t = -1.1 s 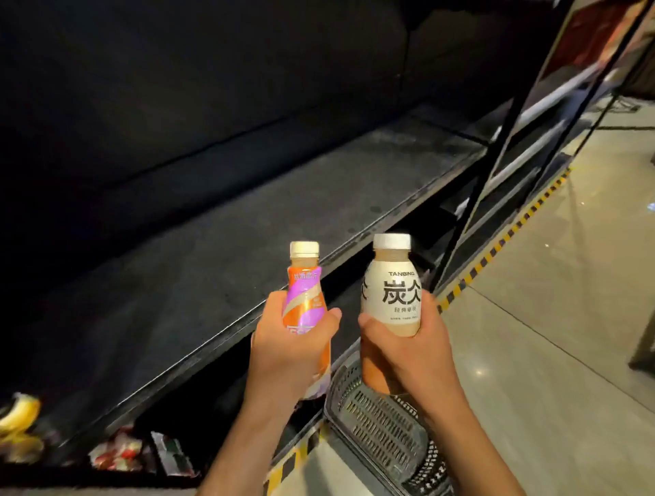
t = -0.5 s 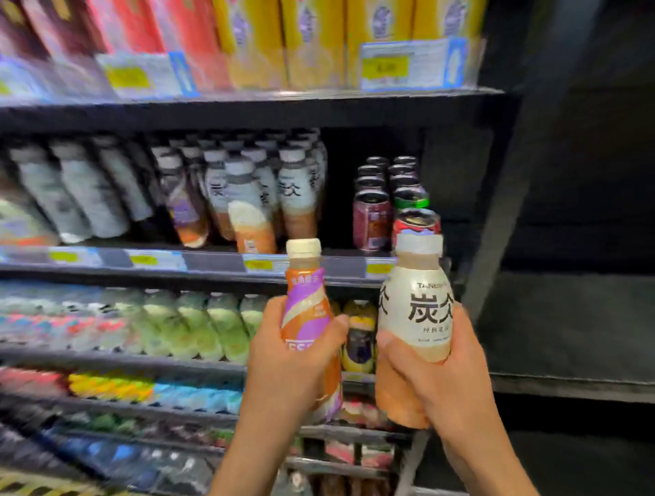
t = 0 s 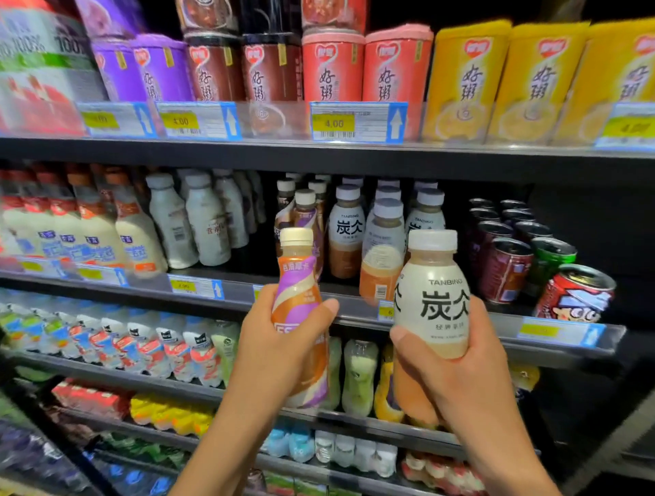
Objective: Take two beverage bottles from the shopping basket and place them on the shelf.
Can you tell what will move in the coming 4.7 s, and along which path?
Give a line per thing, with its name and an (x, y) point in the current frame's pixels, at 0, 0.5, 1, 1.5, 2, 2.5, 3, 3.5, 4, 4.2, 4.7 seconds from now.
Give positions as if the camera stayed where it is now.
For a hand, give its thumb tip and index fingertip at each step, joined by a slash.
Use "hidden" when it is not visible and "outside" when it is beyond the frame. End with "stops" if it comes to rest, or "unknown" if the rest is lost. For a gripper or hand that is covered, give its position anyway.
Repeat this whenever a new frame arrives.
purple and orange Nescafe bottle: (300, 317) (269, 238) (273, 229) (277, 235) stops
white Tanbing latte bottle: (430, 325) (430, 257) stops
left hand: (340, 300)/(314, 299) (282, 226)/(274, 230) (288, 231)/(276, 218) (294, 243)/(279, 225) (285, 227)/(265, 221) (415, 261)/(360, 235) (396, 266)/(364, 241) (403, 268)/(364, 252) (399, 274)/(358, 261) (400, 276)/(371, 252) (398, 274)/(369, 257)
right hand: (395, 335)/(425, 300) (401, 259)/(428, 240) (404, 263)/(432, 255) (401, 266)/(424, 262) (406, 264)/(448, 243) (405, 278)/(450, 254) (409, 277)/(452, 244) (411, 278)/(452, 260) (412, 280)/(451, 247) (412, 280)/(452, 246) (409, 282)/(448, 255)

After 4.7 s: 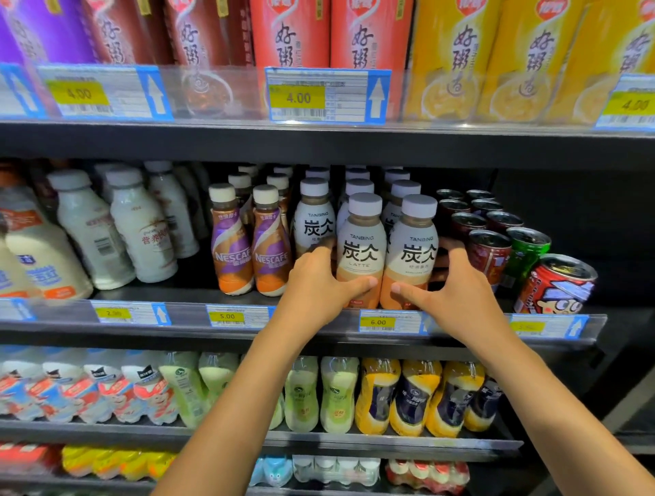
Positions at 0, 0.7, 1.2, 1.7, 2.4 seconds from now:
left hand: (381, 278)/(344, 260) (240, 257)/(217, 235) (244, 270)/(232, 236) stops
right hand: (392, 285)/(430, 252) (252, 270)/(278, 256) (263, 268)/(290, 273) (262, 267)/(289, 273) (261, 267)/(289, 265)

